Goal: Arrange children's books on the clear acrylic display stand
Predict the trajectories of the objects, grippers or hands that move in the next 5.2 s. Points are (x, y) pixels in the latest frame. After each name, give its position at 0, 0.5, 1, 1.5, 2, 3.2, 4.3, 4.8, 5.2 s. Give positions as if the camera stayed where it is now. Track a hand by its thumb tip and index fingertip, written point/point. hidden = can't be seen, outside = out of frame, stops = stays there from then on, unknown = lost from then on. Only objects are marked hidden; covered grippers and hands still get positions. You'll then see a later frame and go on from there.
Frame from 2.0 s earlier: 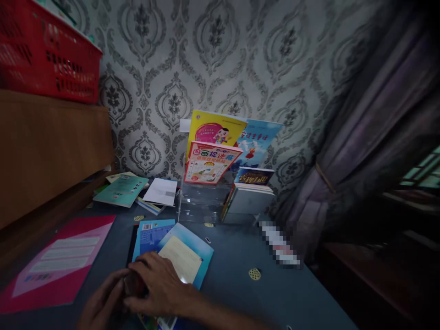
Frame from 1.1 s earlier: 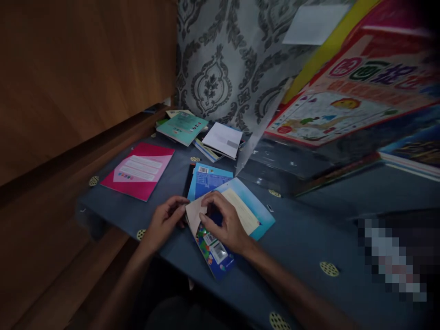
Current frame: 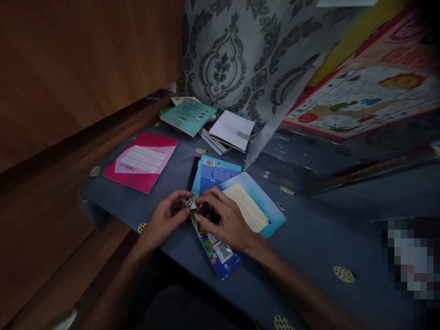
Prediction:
blue storybook with orange carp cover: (232, 220) (234, 222) (234, 223) (232, 222) (234, 225) (247, 229) (254, 257) (257, 250) (250, 240)
left hand: (195, 208)/(194, 197) (196, 202)/(193, 198) (193, 199)/(194, 198) (191, 199)/(195, 199) (200, 204)/(202, 200) (207, 214)/(199, 202) (272, 324)/(282, 306) (235, 256)/(215, 228) (225, 248)/(214, 232)
right hand: (197, 213)/(193, 205) (198, 214)/(192, 201) (198, 212)/(197, 209) (193, 211)/(190, 204) (200, 216)/(201, 207) (204, 250)/(202, 213) (279, 298)/(259, 268) (302, 311)/(266, 253) (290, 305)/(267, 251)

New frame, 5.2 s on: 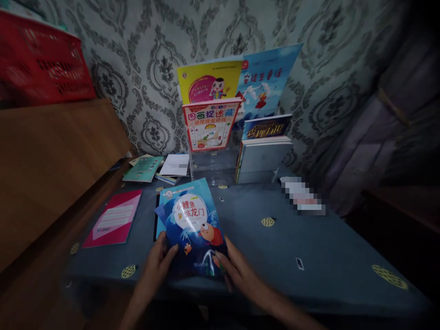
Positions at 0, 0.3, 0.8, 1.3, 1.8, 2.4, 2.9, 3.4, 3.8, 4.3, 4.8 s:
blue storybook with orange carp cover: (192, 229) (192, 234) (193, 235) (227, 222) (220, 222) (207, 219) (206, 222) (204, 222) (205, 221) (210, 222) (210, 222)
dark blue booklet with white lettering: (161, 213) (161, 213) (161, 213) (180, 219) (164, 225) (152, 223) stops
light blue book with barcode: (161, 223) (161, 223) (161, 223) (161, 223) (158, 203) (154, 200) stops
left hand: (179, 243)/(175, 239) (192, 246)/(197, 232) (209, 210)/(210, 201) (198, 212)/(201, 201) (184, 216)/(184, 215) (221, 249)/(226, 234) (215, 250)/(234, 247) (219, 261)/(236, 250) (223, 258)/(236, 250) (212, 249)/(236, 248) (215, 250)/(237, 248)
right hand: (213, 250)/(208, 232) (207, 246)/(204, 242) (207, 243)/(206, 245) (242, 238)/(240, 240) (236, 234)/(233, 234) (223, 239)/(222, 239) (226, 249)/(238, 263) (206, 222)/(202, 223) (182, 211)/(177, 202) (185, 211)/(180, 202) (212, 207)/(209, 195)

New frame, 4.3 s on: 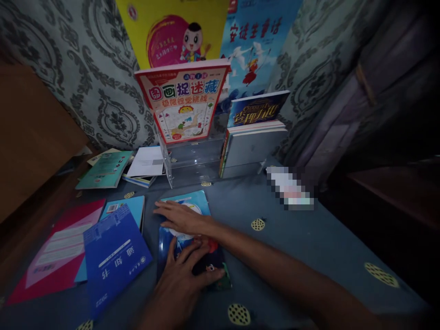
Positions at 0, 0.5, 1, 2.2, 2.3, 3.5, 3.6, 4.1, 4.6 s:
left hand: (196, 273)/(224, 270) (199, 276)/(226, 271) (165, 215)/(169, 206) (160, 212)/(162, 203) (160, 212)/(162, 203) (221, 295)/(231, 280) (219, 294)/(231, 282) (213, 296)/(227, 285) (187, 289)/(191, 261)
right hand: (160, 225)/(153, 213) (194, 215)/(189, 199) (193, 214)/(188, 200) (205, 197)/(197, 195) (206, 195)/(198, 194) (208, 196)/(199, 195) (207, 197)/(199, 196) (213, 262)/(206, 229) (221, 288)/(208, 236)

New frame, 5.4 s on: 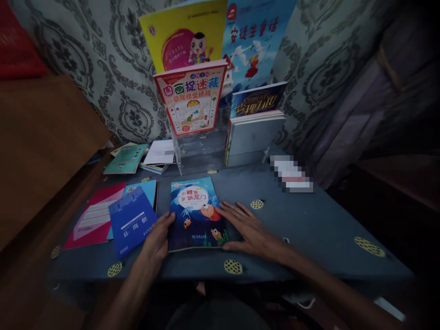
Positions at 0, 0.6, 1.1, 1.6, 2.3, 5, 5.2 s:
blue storybook with orange carp cover: (196, 213) (200, 210) (201, 218) (201, 217) (201, 217) (213, 136) outside
left hand: (178, 213)/(178, 210) (183, 215)/(183, 210) (176, 222)/(175, 213) (178, 200)/(180, 192) (190, 196)/(202, 185) (190, 125)/(188, 123) outside
right hand: (221, 249)/(212, 209) (228, 235)/(216, 210) (226, 236)/(216, 218) (224, 236)/(215, 221) (226, 237)/(215, 220) (244, 165)/(232, 161) (255, 29)/(250, 34)

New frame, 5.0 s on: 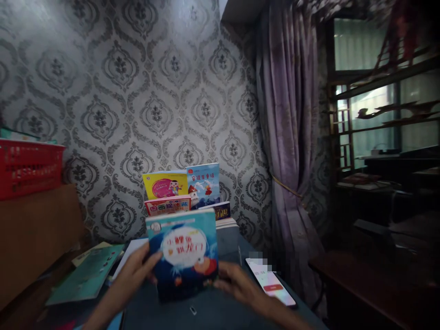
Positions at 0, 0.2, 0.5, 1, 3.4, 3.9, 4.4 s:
blue storybook with orange carp cover: (184, 254) (172, 179) (161, 155) (163, 173) (168, 188) stops
left hand: (165, 253)/(165, 245) (159, 180)/(158, 180) (152, 154)/(151, 153) (163, 172)/(159, 173) (157, 194)/(154, 192) (158, 198)/(159, 187) (157, 200)/(159, 192)
right hand: (210, 284)/(201, 278) (198, 198)/(197, 196) (187, 182)/(190, 181) (186, 192)/(189, 193) (186, 201)/(189, 205) (185, 204)/(188, 206) (188, 198)/(187, 200)

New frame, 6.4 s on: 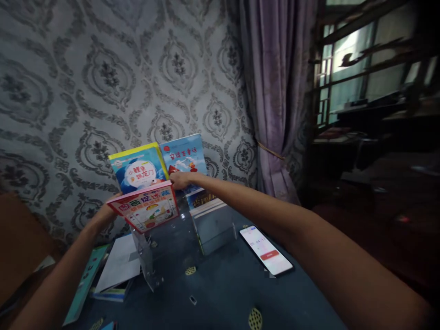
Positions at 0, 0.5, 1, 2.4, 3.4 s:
blue storybook with orange carp cover: (141, 179) (145, 178) (131, 172) stops
right hand: (174, 191)/(172, 193) (174, 198)/(175, 198) (179, 177)/(170, 179) unknown

